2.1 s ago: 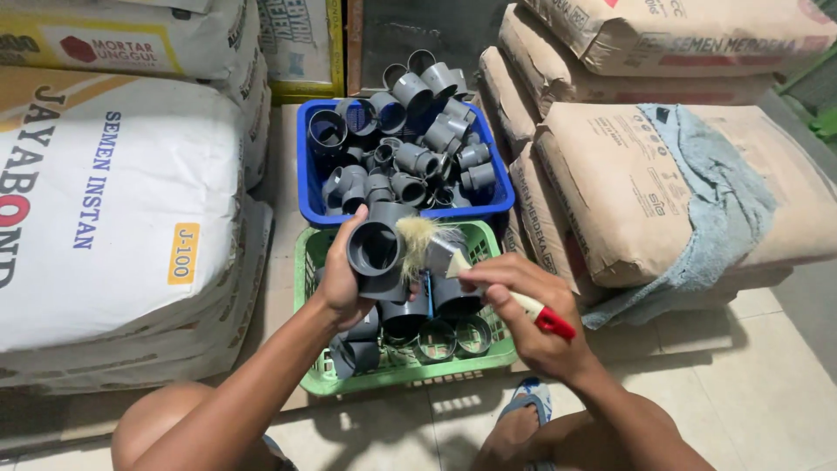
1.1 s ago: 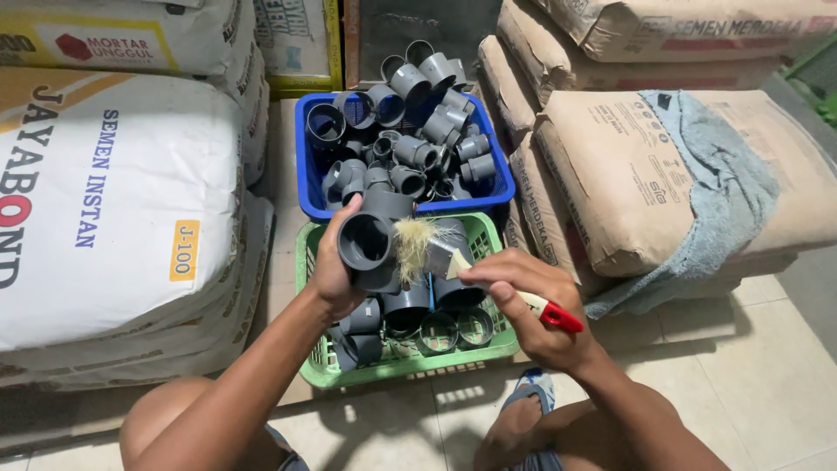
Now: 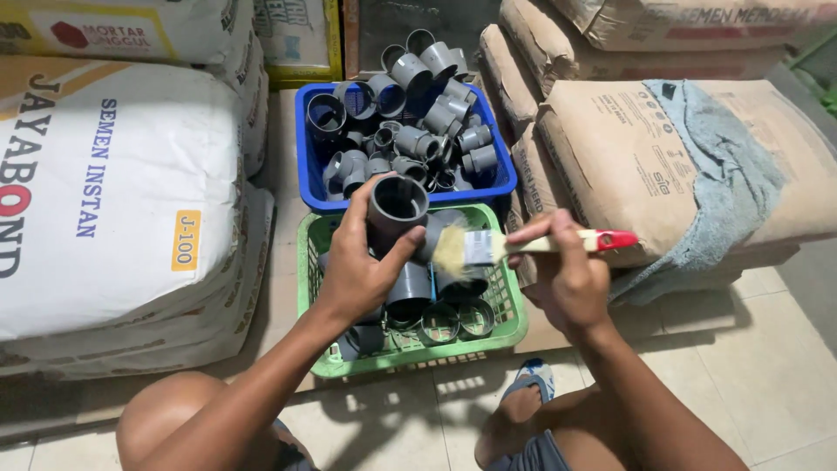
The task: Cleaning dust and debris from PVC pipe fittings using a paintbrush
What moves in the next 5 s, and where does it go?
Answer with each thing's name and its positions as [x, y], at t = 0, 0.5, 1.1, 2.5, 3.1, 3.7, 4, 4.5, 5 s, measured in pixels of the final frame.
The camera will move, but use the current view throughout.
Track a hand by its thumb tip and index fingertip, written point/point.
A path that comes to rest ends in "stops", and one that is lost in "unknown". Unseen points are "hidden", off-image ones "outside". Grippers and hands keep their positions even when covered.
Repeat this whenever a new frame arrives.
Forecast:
gray PVC tee fitting: [403, 224] [413, 242] [412, 243] [379, 231] [384, 212] [394, 236] [389, 234] [390, 239] [411, 238]
paintbrush with red-tipped cream handle: [530, 245] [490, 263] [471, 288] [507, 259] [479, 288] [530, 248] [515, 271] [493, 282] [471, 299]
left hand: [427, 234]/[392, 174] [427, 267]/[434, 212] [413, 228]/[407, 201] [342, 179]/[405, 206] [390, 196]/[364, 172] [353, 190]/[422, 211] [350, 185]/[422, 208] [361, 184]/[418, 206] [419, 232]/[404, 213]
right hand: [557, 220]/[511, 240] [496, 251]/[465, 254] [464, 283]/[443, 280] [531, 258]/[487, 261] [480, 299]/[457, 286] [550, 255]/[508, 245] [542, 278]/[489, 276] [515, 290]/[472, 282] [460, 308]/[448, 297]

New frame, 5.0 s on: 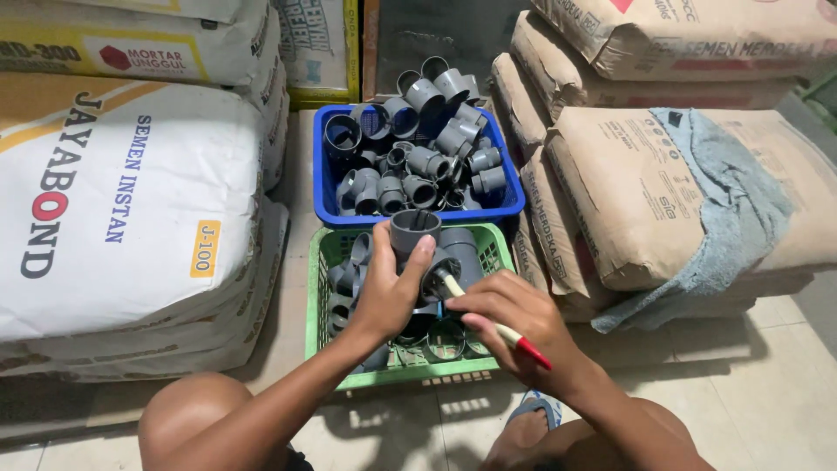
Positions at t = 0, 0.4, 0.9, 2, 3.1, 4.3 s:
gray PVC tee fitting: [420, 251] [417, 250] [400, 254] [373, 223] [387, 228] [407, 224]
paintbrush with red-tipped cream handle: [476, 310] [505, 312] [501, 281] [472, 307] [446, 314] [511, 277]
left hand: [427, 245]/[414, 227] [422, 225]/[430, 227] [381, 203]/[419, 225] [343, 202]/[398, 211] [404, 230]/[413, 227] [393, 203]/[421, 221]
right hand: [465, 318]/[454, 307] [502, 308]/[489, 310] [521, 287]/[478, 270] [471, 326]/[453, 307] [431, 333]/[425, 319] [532, 310]/[486, 295]

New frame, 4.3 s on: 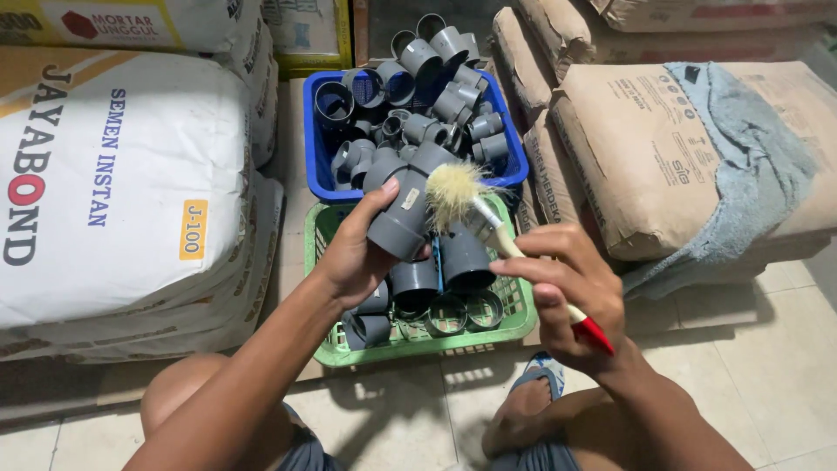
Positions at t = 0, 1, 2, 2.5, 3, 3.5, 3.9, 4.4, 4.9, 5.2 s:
gray PVC tee fitting: [407, 200] [415, 201] [496, 251] [491, 250] [502, 240] [482, 247] [487, 244] [499, 224] [478, 231] [472, 234]
paintbrush with red-tipped cream handle: [518, 256] [566, 201] [463, 214] [425, 225] [407, 201] [398, 219] [410, 228] [392, 213] [364, 191] [361, 195]
left hand: [392, 178]/[421, 197] [411, 211]/[412, 200] [436, 230]/[460, 234] [421, 214]/[429, 192] [370, 189]/[361, 170] [421, 225]/[428, 210] [431, 235]/[436, 215] [412, 214]/[417, 196] [396, 205]/[405, 187] [393, 201]/[406, 187]
right hand: [540, 292]/[490, 276] [587, 202]/[562, 204] [528, 236]/[483, 216] [525, 217]/[466, 223] [520, 224]/[484, 226] [502, 237]/[467, 241] [490, 255]/[471, 248] [492, 244]/[490, 220] [476, 267]/[476, 229] [469, 267]/[472, 238]

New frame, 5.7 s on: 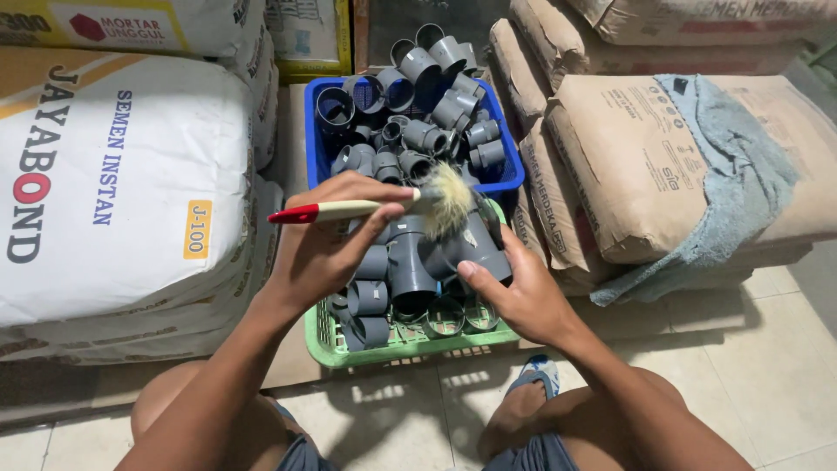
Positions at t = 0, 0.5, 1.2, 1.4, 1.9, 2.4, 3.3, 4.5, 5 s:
gray PVC tee fitting: [468, 239] [474, 242] [476, 252] [481, 254] [481, 250] [474, 231] [495, 231] [482, 226] [504, 234]
paintbrush with red-tipped cream handle: [377, 205] [396, 234] [389, 224] [382, 220] [388, 222] [369, 199] [364, 192] [380, 220] [384, 214]
left hand: [404, 214]/[414, 203] [415, 232]/[426, 220] [413, 231]/[426, 222] [404, 225]/[417, 214] [406, 226]/[418, 211] [396, 209]/[406, 193] [388, 199]/[391, 176] [401, 227]/[412, 208] [402, 218]/[411, 198]
right hand: [462, 272]/[465, 242] [462, 271]/[466, 230] [464, 276]/[476, 229] [465, 280]/[488, 223] [469, 270]/[491, 223] [474, 265]/[491, 216] [549, 203]/[508, 216] [468, 265]/[495, 202] [504, 251]/[531, 186]

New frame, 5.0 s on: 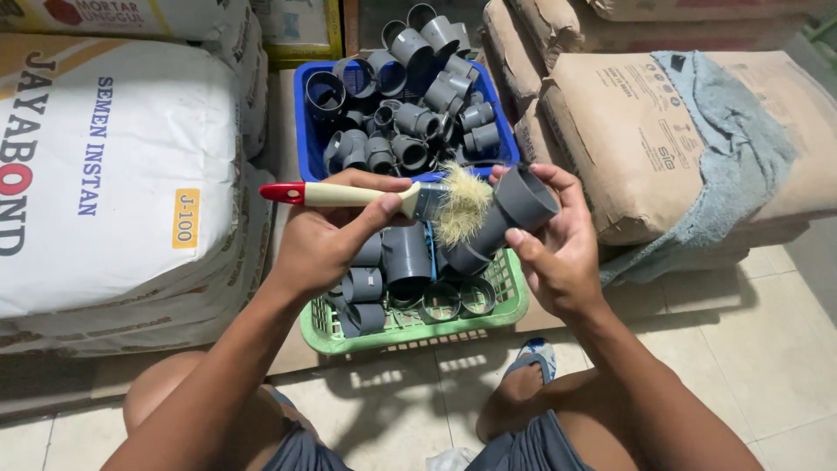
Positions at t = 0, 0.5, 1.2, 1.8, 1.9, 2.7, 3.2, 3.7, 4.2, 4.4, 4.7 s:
gray PVC tee fitting: [502, 218] [524, 227] [511, 251] [533, 201] [516, 209] [506, 215] [491, 235] [496, 230] [486, 238] [509, 226] [507, 228]
paintbrush with red-tipped cream handle: [379, 199] [393, 206] [384, 208] [385, 203] [379, 200] [375, 211] [349, 217] [367, 234] [362, 226] [390, 241] [397, 240]
left hand: [398, 203]/[407, 183] [406, 206]/[415, 188] [408, 213]/[418, 195] [408, 206]/[416, 187] [402, 201]/[408, 183] [397, 214]/[406, 196] [374, 220]/[382, 200] [390, 238]/[397, 218] [389, 229]/[394, 209] [407, 240]/[412, 222] [400, 235]/[413, 221]
right hand: [502, 236]/[530, 169] [543, 216]/[515, 195] [524, 238]/[510, 185] [555, 206]/[533, 171] [533, 211]/[523, 167] [525, 208]/[521, 169] [506, 235]/[502, 182] [506, 225]/[501, 176] [512, 229]/[505, 186] [525, 220]/[521, 176] [516, 221]/[517, 174]

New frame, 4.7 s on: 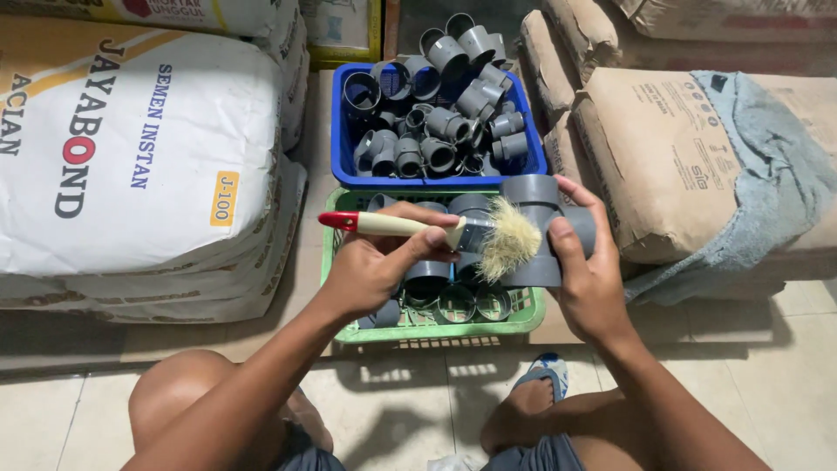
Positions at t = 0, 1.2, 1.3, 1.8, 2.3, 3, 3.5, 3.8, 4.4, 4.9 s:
gray PVC tee fitting: [538, 230] [529, 250] [520, 243] [531, 241] [522, 237] [519, 233] [515, 219] [524, 229] [520, 230] [526, 241]
paintbrush with red-tipped cream handle: [429, 232] [423, 216] [410, 205] [423, 238] [407, 208] [422, 249] [406, 265] [382, 209] [377, 209] [410, 226]
left hand: [433, 227]/[446, 215] [435, 222]/[449, 206] [430, 218]/[444, 200] [441, 246]/[457, 232] [433, 225]/[445, 205] [446, 250]/[464, 241] [425, 261]/[429, 244] [410, 219]/[419, 201] [406, 219]/[417, 204] [417, 222]/[429, 208]
right hand: [547, 223]/[551, 177] [539, 245]/[549, 195] [532, 246]/[546, 193] [541, 240]/[563, 185] [533, 240]/[556, 184] [518, 238]/[552, 178] [533, 235]/[548, 185] [535, 239]/[558, 186] [540, 235]/[538, 193] [555, 228]/[533, 198]

